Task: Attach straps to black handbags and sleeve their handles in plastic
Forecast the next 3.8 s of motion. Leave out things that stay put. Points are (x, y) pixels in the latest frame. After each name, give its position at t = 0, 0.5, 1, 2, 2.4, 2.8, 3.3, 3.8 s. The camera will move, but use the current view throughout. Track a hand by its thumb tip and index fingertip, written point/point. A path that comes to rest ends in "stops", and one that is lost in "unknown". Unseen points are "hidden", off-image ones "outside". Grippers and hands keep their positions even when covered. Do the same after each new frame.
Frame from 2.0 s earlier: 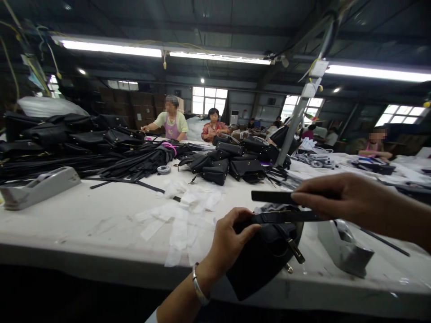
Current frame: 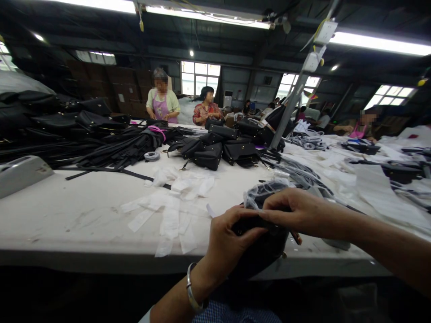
black handbag: (259, 247) (259, 244) (266, 237) (252, 233) (272, 243) (295, 248) (297, 256) (298, 252)
black handle strap in plastic sleeve: (266, 193) (267, 190) (270, 184) (273, 178) (303, 176) (319, 197) (322, 192) (322, 188)
left hand: (263, 230)/(261, 216) (262, 227)/(258, 213) (262, 220)/(261, 205) (175, 249)/(172, 248) (272, 201)/(268, 202) (311, 225)/(300, 218) (300, 226)/(290, 225) (293, 209)/(282, 212)
right hand: (260, 214)/(271, 228) (258, 213)/(274, 227) (262, 211)/(268, 215) (250, 208)/(238, 205) (297, 197)/(298, 184) (306, 212)/(279, 212) (322, 179)/(295, 179) (310, 216)/(284, 192)

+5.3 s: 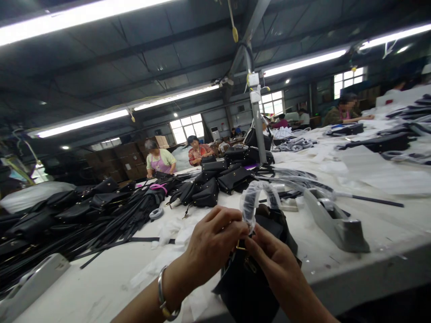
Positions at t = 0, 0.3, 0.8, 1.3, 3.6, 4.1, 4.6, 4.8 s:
black handbag: (256, 267) (254, 269) (259, 269) (257, 271) (259, 252) (260, 253) (254, 245) (257, 237)
black handle strap in plastic sleeve: (255, 193) (256, 195) (253, 187) (252, 188) (252, 192) (255, 197) (236, 171) (221, 182)
left hand: (242, 230)/(247, 232) (233, 228)/(241, 230) (233, 225)/(238, 216) (235, 225)/(238, 226) (221, 259)/(231, 252) (232, 281)/(241, 267) (232, 226)/(232, 221) (241, 215)/(240, 210)
right hand: (245, 239)/(237, 228) (239, 246)/(230, 229) (242, 238)/(233, 226) (242, 241)/(231, 241) unknown

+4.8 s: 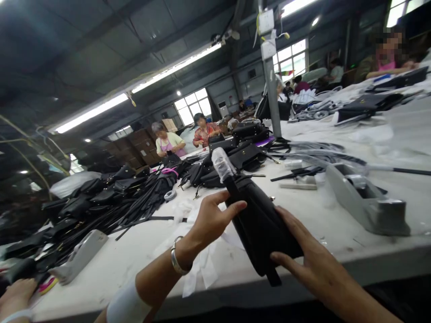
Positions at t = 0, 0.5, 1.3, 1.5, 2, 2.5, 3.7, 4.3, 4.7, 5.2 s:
black handbag: (264, 224) (263, 216) (268, 213) (268, 213) (268, 213) (269, 213) (264, 216) (263, 216) (257, 213) (254, 211)
black handle strap in plastic sleeve: (223, 165) (228, 177) (234, 175) (234, 175) (234, 175) (235, 176) (230, 176) stops
white-handled hand tool: (299, 185) (299, 185) (299, 185) (299, 185) (299, 185) (299, 185) (294, 184) (333, 198) (309, 225) (294, 221)
left hand: (245, 203)/(245, 196) (270, 208)/(267, 212) (269, 214)/(265, 217) (270, 214)/(265, 216) (271, 212)/(267, 210) (274, 212)/(269, 210) (270, 210)/(268, 208) (270, 210)/(268, 208) stops
right hand: (274, 245)/(276, 208) (277, 226)/(274, 218) (277, 217)/(274, 222) (276, 215)/(273, 220) (274, 214)/(271, 219) (275, 213)/(273, 218) (293, 188)/(294, 183) (307, 188)/(303, 189) (286, 223)/(285, 226) (278, 219)/(276, 222)

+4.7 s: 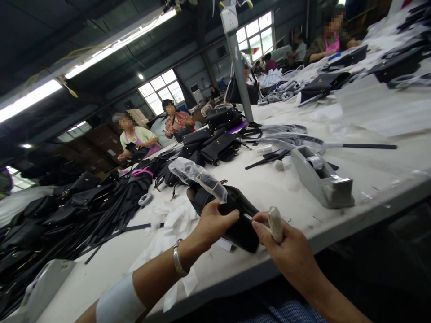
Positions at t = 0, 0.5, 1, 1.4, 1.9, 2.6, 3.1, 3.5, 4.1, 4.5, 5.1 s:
black handbag: (228, 215) (224, 214) (225, 214) (225, 212) (231, 216) (233, 221) (234, 223) (232, 223) (230, 221) (228, 218) (223, 219)
black handle strap in plastic sleeve: (198, 178) (197, 178) (202, 178) (206, 179) (200, 177) (205, 170) (207, 173) (206, 174) (205, 175) (210, 172) (214, 174)
white-handled hand tool: (275, 224) (265, 223) (275, 222) (261, 228) (280, 214) (283, 164) stops
left hand: (240, 211)/(240, 208) (238, 212)/(239, 211) (236, 216)/(236, 218) (235, 217)/(238, 218) (236, 213)/(237, 213) (231, 194)/(232, 190) (228, 201)/(233, 198) (230, 208)/(230, 200) (223, 208)/(228, 206) (224, 214)/(229, 208) (213, 224)/(207, 210)
right hand: (255, 223)/(255, 225) (247, 221)/(246, 222) (250, 216)/(251, 222) (248, 225)/(248, 229) (256, 206)/(257, 214) (240, 189)/(231, 184) (239, 195)/(232, 191) (242, 208)/(237, 185) (244, 199)/(230, 196) (249, 209)/(241, 207) (247, 216)/(218, 211)

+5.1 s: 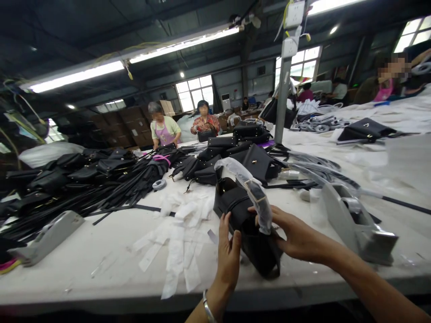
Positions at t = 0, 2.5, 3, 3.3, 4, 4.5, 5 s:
black handbag: (248, 229) (263, 206) (265, 211) (266, 214) (269, 222) stops
black handle strap in plastic sleeve: (248, 182) (281, 181) (277, 182) (274, 182) (269, 184) stops
left hand: (235, 230)/(229, 214) (227, 192)/(220, 188) (210, 192)/(209, 191) (222, 196)/(221, 193) (211, 188)/(209, 188) outside/(162, 321) (222, 233)/(216, 229)
right hand: (275, 234)/(249, 218) (260, 199)/(258, 208) unknown

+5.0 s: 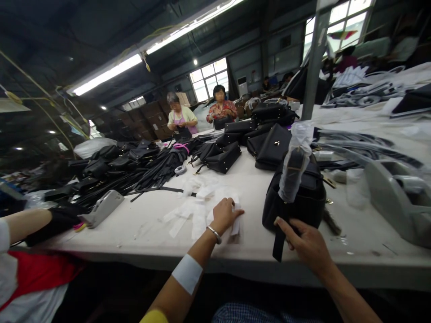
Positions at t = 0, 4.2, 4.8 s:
left hand: (243, 211)/(237, 207) (196, 203)/(199, 206) (221, 195)/(221, 192)
right hand: (277, 220)/(278, 232) (283, 229)/(282, 235) (282, 229)/(277, 238)

